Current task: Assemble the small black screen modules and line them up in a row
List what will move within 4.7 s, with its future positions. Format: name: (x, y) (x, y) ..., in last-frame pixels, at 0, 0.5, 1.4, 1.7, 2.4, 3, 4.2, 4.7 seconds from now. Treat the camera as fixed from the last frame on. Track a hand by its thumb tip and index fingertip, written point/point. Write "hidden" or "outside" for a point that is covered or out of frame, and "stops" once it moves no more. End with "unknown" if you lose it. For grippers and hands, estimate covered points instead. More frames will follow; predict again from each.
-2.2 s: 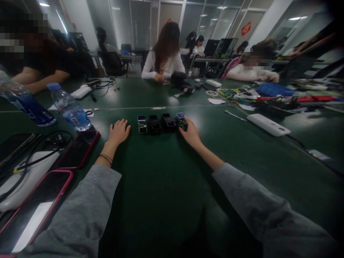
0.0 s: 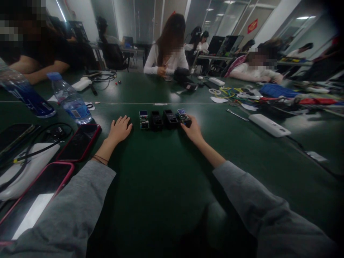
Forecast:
green circuit board with small screen: (184, 118) (183, 117) (184, 118) (184, 118) (184, 118) (184, 119) (204, 131) (183, 118)
right hand: (181, 124)/(185, 114) (180, 124)/(186, 118) (182, 125)/(186, 116) (181, 125)/(185, 117) (181, 125)/(186, 117) (181, 126)/(186, 118) (200, 136)/(207, 131) (178, 123)/(185, 119)

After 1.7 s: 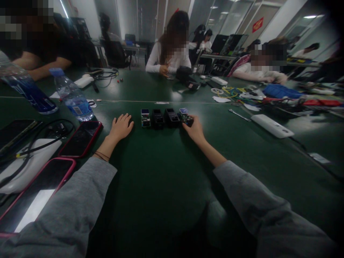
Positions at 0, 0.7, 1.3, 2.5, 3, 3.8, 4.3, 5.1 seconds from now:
green circuit board with small screen: (186, 117) (186, 117) (185, 117) (206, 130) (185, 116) (185, 117) (186, 117) (246, 137)
right hand: (183, 124)/(187, 116) (183, 124)/(187, 116) (182, 125)/(188, 117) (201, 135)/(209, 130) (179, 121)/(187, 118) (181, 122)/(188, 117) (184, 121)/(185, 113) (231, 139)/(237, 130)

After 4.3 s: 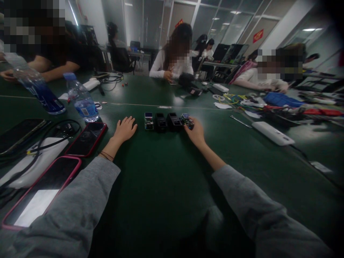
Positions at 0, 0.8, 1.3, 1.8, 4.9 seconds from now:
green circuit board with small screen: (188, 121) (246, 143) hidden hidden hidden
right hand: (186, 126)/(188, 117) (231, 144)/(237, 136) unknown

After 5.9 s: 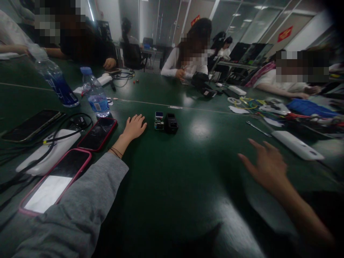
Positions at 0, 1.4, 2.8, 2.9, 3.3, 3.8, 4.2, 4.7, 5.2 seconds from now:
green circuit board with small screen: (159, 120) (159, 120) (159, 120) (159, 120) (159, 120) (159, 120) (159, 120) (160, 122) (162, 127)
black plastic module case: (171, 123) (178, 124) (179, 126) (180, 124) (184, 124) (186, 125) (190, 124) stops

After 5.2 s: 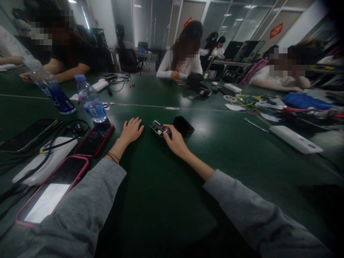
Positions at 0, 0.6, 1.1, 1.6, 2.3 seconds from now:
green circuit board with small screen: (160, 129) (161, 129) (164, 128) (182, 116) (183, 122)
right hand: (164, 132)/(162, 126) (165, 131)/(163, 125) (164, 129)/(167, 123) (182, 120)/(182, 110) (182, 126)/(185, 117)

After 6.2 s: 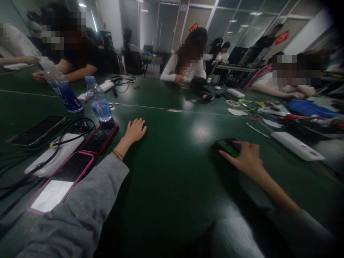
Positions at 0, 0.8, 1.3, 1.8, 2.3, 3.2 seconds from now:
black plastic module case: hidden (166, 132) (164, 130) (169, 128) (165, 129) (179, 121)
left hand: (145, 127)/(145, 120) (146, 127)/(146, 121) (152, 130)/(154, 128) (151, 130)/(153, 126) (151, 129)/(157, 118) (151, 129)/(157, 122)

